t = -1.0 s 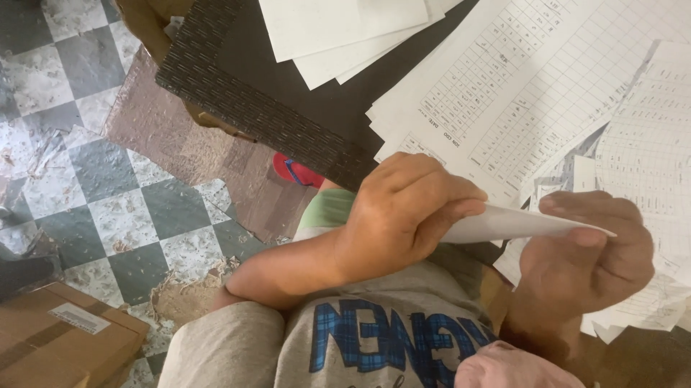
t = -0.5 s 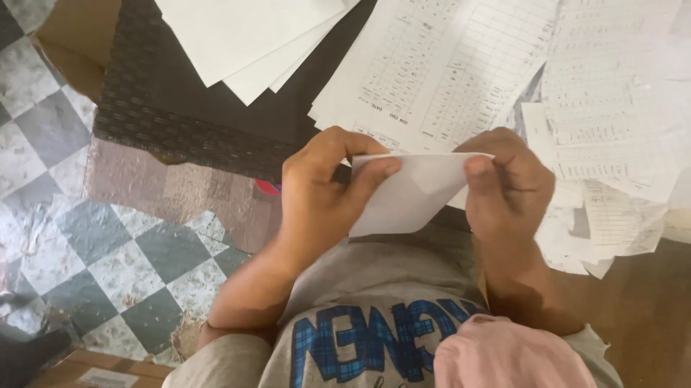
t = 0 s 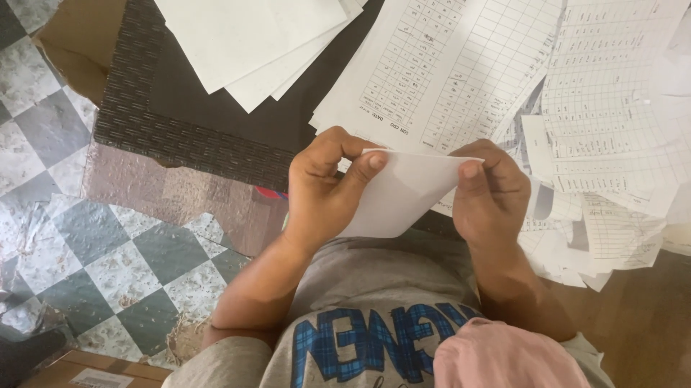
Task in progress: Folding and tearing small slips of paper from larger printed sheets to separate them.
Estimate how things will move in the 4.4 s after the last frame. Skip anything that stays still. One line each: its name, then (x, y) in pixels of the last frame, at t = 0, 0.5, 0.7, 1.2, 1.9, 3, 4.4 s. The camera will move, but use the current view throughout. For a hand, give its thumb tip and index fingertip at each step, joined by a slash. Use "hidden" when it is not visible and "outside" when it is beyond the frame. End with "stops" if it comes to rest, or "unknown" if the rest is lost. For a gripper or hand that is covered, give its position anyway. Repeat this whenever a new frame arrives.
folded white paper sheet: (405, 190) (404, 184) (398, 188) (403, 196) (240, 183) (425, 123) (383, 170)
left hand: (382, 154)/(380, 154) (380, 149)/(384, 148) (372, 147)/(376, 148) (393, 158)/(375, 123) (195, 167)/(199, 188) (431, 206)/(443, 182) (351, 188)/(355, 198)
right hand: (472, 162)/(452, 166) (467, 162)/(453, 166) (464, 166)/(452, 167) (451, 178)/(458, 192) (404, 245)/(403, 246) (488, 147)/(476, 108) (454, 199)/(448, 174)

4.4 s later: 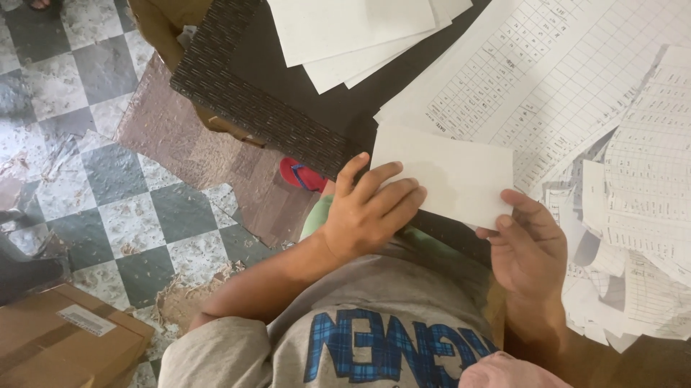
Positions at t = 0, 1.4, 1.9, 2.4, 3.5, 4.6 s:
folded white paper sheet: (445, 175) (566, 174) (446, 173) (451, 173) (446, 176) (439, 164)
left hand: (415, 183)/(417, 194) (345, 150)/(358, 132) (395, 191)/(414, 167) (431, 171)/(429, 180) (422, 210)/(420, 196) (416, 190)/(428, 184)
right hand: (505, 220)/(505, 195) (624, 219)/(594, 188) (457, 221)/(453, 190) (563, 203)/(560, 185) (479, 177)/(510, 145) (466, 218)/(463, 202)

